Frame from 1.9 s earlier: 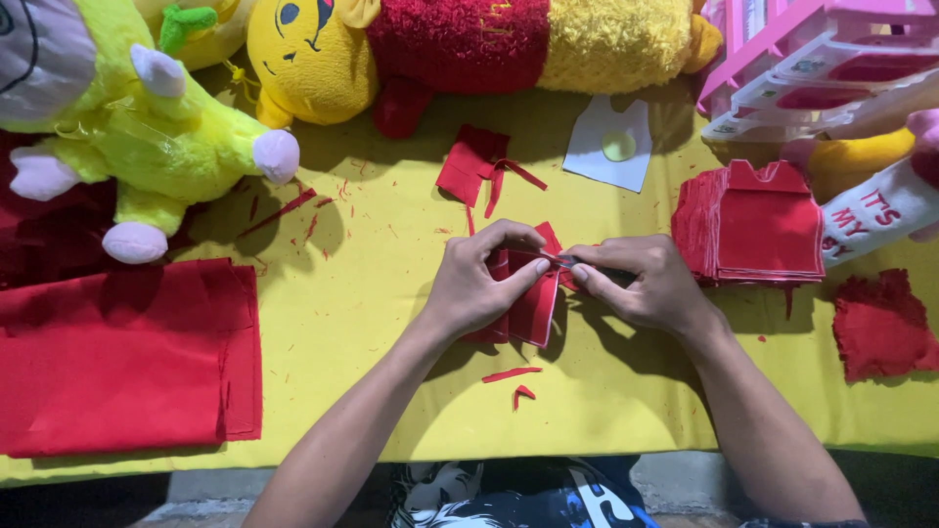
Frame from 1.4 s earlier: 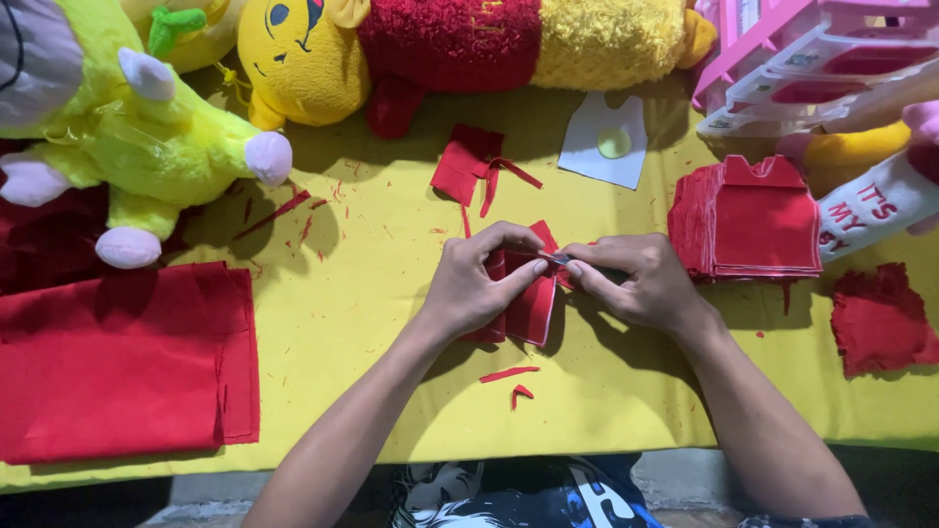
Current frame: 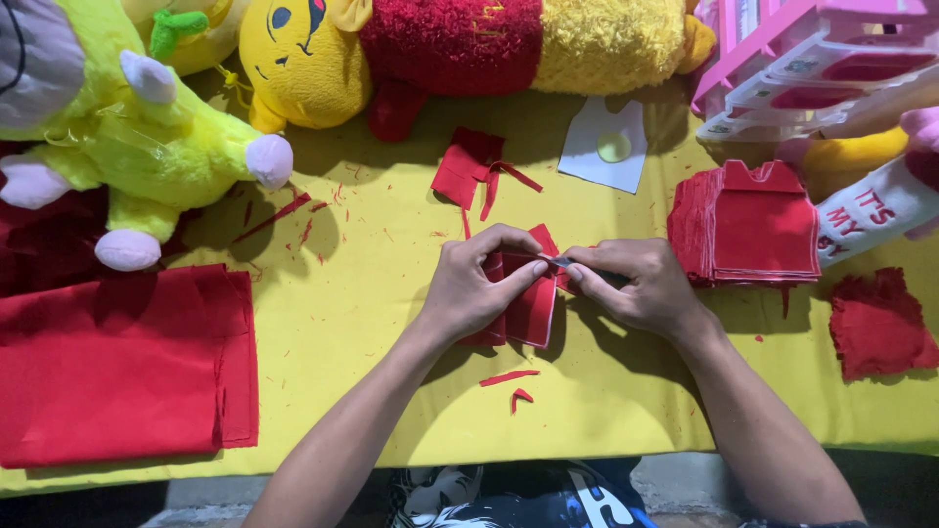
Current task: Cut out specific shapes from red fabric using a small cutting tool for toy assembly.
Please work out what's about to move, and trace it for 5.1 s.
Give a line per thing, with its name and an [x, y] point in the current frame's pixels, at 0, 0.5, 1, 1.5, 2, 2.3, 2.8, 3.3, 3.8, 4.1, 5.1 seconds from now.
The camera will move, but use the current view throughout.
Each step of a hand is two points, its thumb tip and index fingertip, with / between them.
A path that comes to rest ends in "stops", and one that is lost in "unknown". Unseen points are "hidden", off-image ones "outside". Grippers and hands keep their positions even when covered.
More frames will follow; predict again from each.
right hand: [570, 267]/[553, 252] [570, 270]/[553, 253] [570, 269]/[552, 254] [568, 269]/[550, 253] [570, 269]/[552, 253] [571, 269]/[551, 254] [571, 269]/[551, 254] [567, 273]/[551, 254] [575, 267]/[563, 248] [559, 284]/[555, 253] [569, 278]/[565, 277]

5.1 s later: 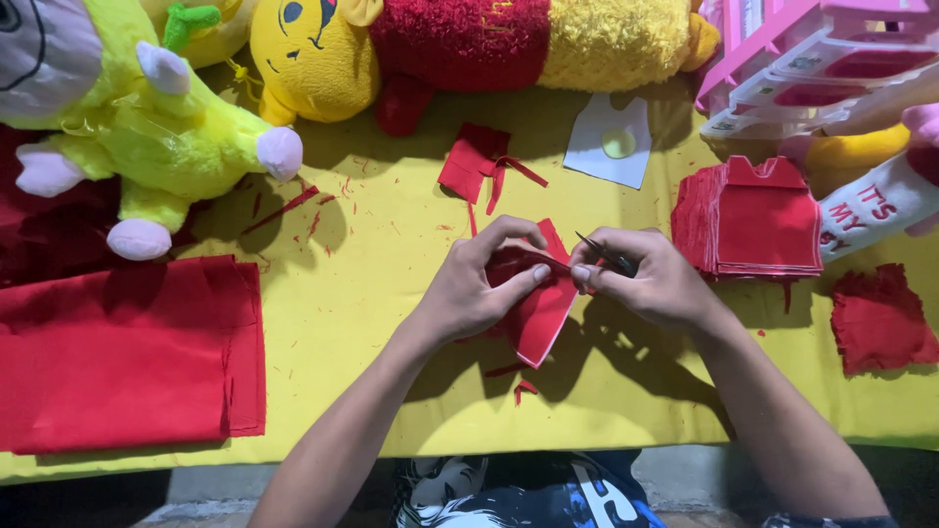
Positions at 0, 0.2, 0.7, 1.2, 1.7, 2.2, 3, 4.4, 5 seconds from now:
small black thread snips: [609, 255] [608, 248] [614, 255] [604, 267] [600, 268] stops
left hand: [541, 272]/[550, 247] [525, 276]/[551, 272] [539, 270]/[547, 257] stops
right hand: [574, 273]/[571, 272] [577, 267]/[573, 268] [591, 257]/[572, 242] [583, 270]/[571, 257] [581, 269]/[567, 263] stops

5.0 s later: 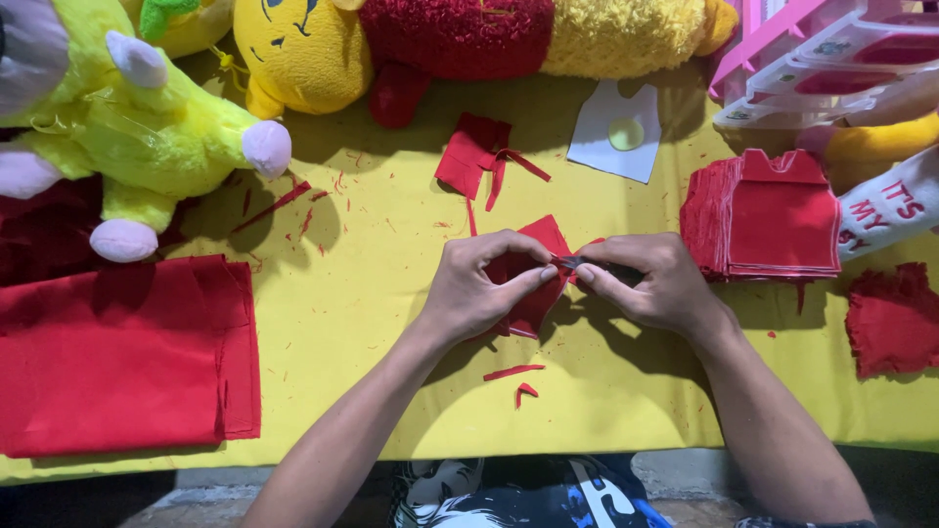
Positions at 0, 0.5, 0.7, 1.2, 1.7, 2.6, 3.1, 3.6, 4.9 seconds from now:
left hand: [552, 271]/[555, 258] [556, 269]/[556, 251] [556, 270]/[558, 252] [557, 272]/[559, 253] [558, 271]/[558, 253] [558, 270]/[558, 249] [560, 271]/[559, 250] [560, 271]/[558, 249] [546, 266]/[549, 232]

